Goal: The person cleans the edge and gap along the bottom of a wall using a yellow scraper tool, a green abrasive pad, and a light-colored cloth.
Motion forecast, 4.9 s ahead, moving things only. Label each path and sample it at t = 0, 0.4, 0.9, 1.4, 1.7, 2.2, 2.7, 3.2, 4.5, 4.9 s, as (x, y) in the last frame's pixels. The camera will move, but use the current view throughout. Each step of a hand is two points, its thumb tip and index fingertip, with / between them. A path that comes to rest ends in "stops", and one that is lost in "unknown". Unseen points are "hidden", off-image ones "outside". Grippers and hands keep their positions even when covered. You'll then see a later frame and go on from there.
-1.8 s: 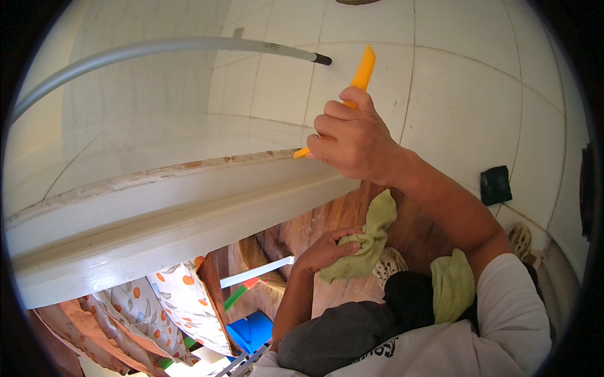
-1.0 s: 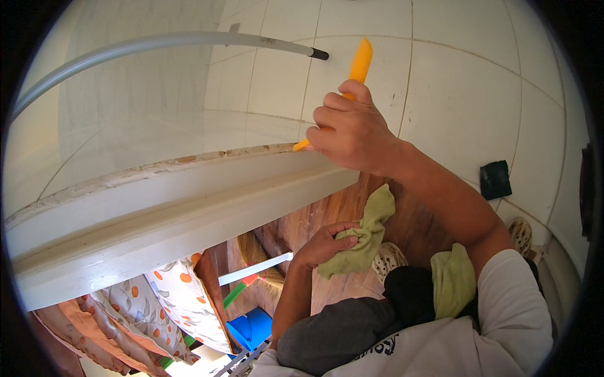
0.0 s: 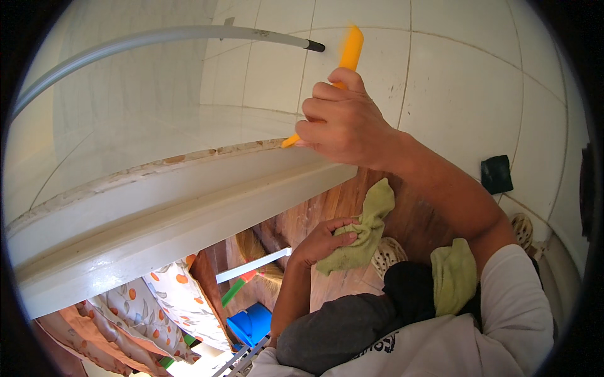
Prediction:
yellow scraper: (330, 95) (330, 95) (322, 94) (398, 99) (442, 104) (453, 89) (460, 84) (465, 85) (458, 78) (433, 117)
light green cloth: (361, 234) (361, 234) (362, 233) (362, 234) (328, 251) (136, 240) (212, 183) (197, 170) (330, 146) (326, 234)
left hand: (357, 238)/(359, 226) (357, 238)/(360, 227) (357, 238)/(360, 226) (356, 238)/(356, 226) (316, 278)/(316, 257) (82, 238)/(63, 233) (262, 136)/(258, 115) (190, 196)/(199, 148) (346, 163)/(355, 153) (310, 251)/(313, 237)
right hand: (305, 140)/(318, 138) (304, 138)/(316, 136) (299, 139)/(311, 137) (371, 119)/(380, 114) (416, 101)/(424, 102) (437, 82)/(443, 84) (448, 76)/(452, 79) (459, 76)/(461, 82) (448, 77)/(445, 59) (416, 116)/(421, 96)

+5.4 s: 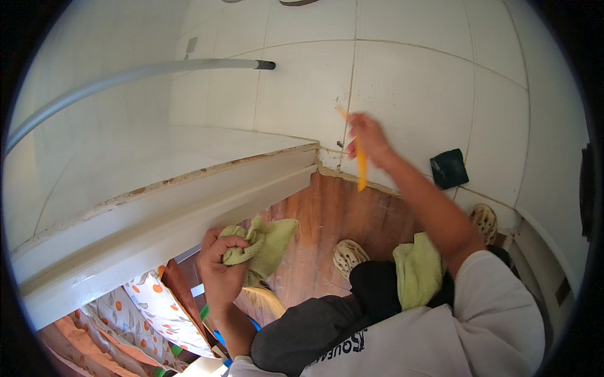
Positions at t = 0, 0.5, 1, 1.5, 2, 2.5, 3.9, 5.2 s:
yellow scraper: (358, 146) (314, 187) (308, 184) (309, 184) stops
left hand: (245, 256)/(242, 245) (242, 257)/(238, 247) (245, 260)/(235, 251) (244, 262)/(234, 251) stops
right hand: (349, 117)/(348, 122) (314, 167)/(317, 161) (311, 164)/(314, 158) (312, 163)/(314, 158) (313, 162)/(315, 157) (312, 161)/(313, 158) (313, 163)/(315, 155) (309, 167)/(311, 157)

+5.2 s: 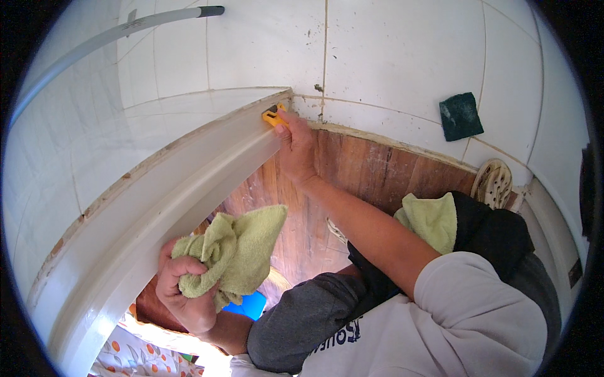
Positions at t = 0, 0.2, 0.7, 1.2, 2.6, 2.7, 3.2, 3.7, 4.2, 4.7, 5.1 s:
light green cloth: (229, 253) (228, 253) (228, 254) (221, 238) (221, 231) stops
right hand: (281, 124)/(282, 111) (277, 124)/(279, 111) (278, 125)/(279, 113) (275, 126)/(276, 113) (285, 121)/(286, 111) (284, 123)/(284, 113) (285, 120)/(285, 111) (285, 122)/(286, 113) (286, 127)/(287, 115) (278, 134)/(278, 123) (275, 132)/(277, 121)

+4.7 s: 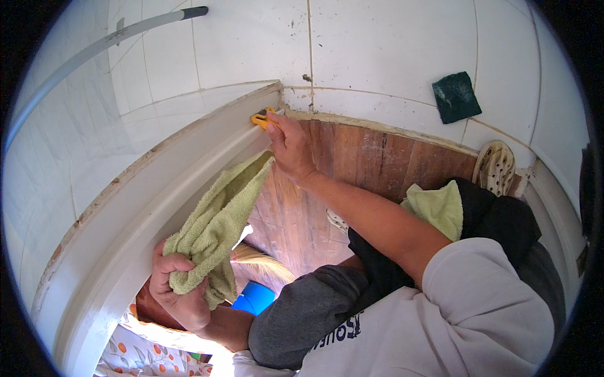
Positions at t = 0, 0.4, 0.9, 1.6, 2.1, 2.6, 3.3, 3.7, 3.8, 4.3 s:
yellow scraper: (279, 142) (277, 138) (321, 96) (358, 60) (376, 46) (357, 55) (309, 98) (319, 92) (324, 79) (285, 75)
light green cloth: (212, 229) (214, 226) (210, 232) (187, 188) (265, 132) (291, 149) (299, 167) (304, 167) stops
left hand: (207, 275)/(187, 266) (206, 274)/(187, 267) (198, 277)/(179, 272) (155, 197)/(148, 185) (269, 110)/(266, 108) (308, 174)/(314, 172) (306, 174)/(284, 147) (310, 166)/(289, 137) (310, 165)/(290, 141) (310, 167)/(288, 142)
right hand: (271, 126)/(270, 115) (267, 124)/(269, 113) (333, 62)/(323, 60) (366, 21)/(358, 24) (382, 10)/(372, 12) (361, 21)/(343, 26) (291, 109)/(287, 104) (307, 102)/(295, 90) (311, 93)/(295, 82) (289, 93)/(278, 98)

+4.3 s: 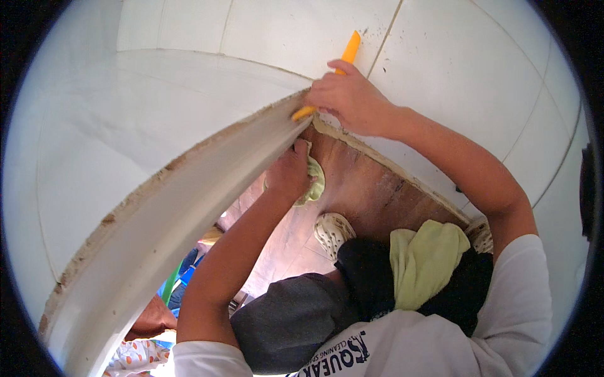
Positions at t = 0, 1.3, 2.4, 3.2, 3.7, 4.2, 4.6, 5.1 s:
yellow scraper: (332, 82) (335, 84) (337, 89) (337, 83) (346, 83) (343, 84) (341, 88) (340, 90)

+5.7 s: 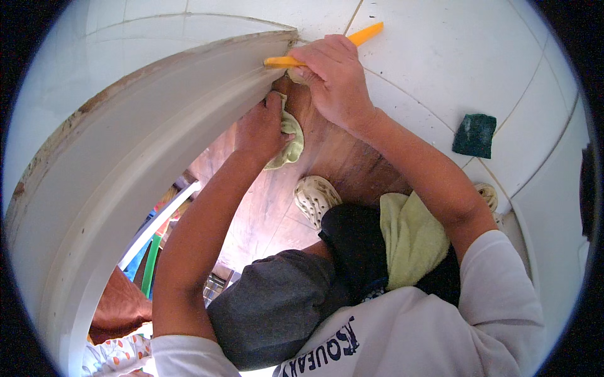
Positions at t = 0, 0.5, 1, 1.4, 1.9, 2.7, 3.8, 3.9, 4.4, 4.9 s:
yellow scraper: (326, 50) (401, 29) (395, 47) (416, 49) stops
light green cloth: (287, 137) (285, 134) (234, 174) (286, 197) (322, 169) (310, 175) (308, 196) (288, 221) (240, 188) (162, 242)
left hand: (287, 132)/(275, 100) (274, 139)/(277, 119) (209, 274)/(201, 216) (251, 278)/(250, 209) (304, 229)/(309, 194) (294, 218)/(309, 193) (302, 223)/(319, 196) (292, 233)/(313, 199) (292, 258)/(319, 206) (282, 272)/(298, 204)
right hand: (305, 65)/(295, 51) (401, 18)/(405, 1) (406, 35)/(407, 23) (331, 116)/(321, 91) (325, 62)/(323, 60) (287, 84)/(276, 78) (260, 95)/(249, 87) (207, 123)/(185, 113) (167, 136)/(152, 126) (29, 234)/(19, 229)

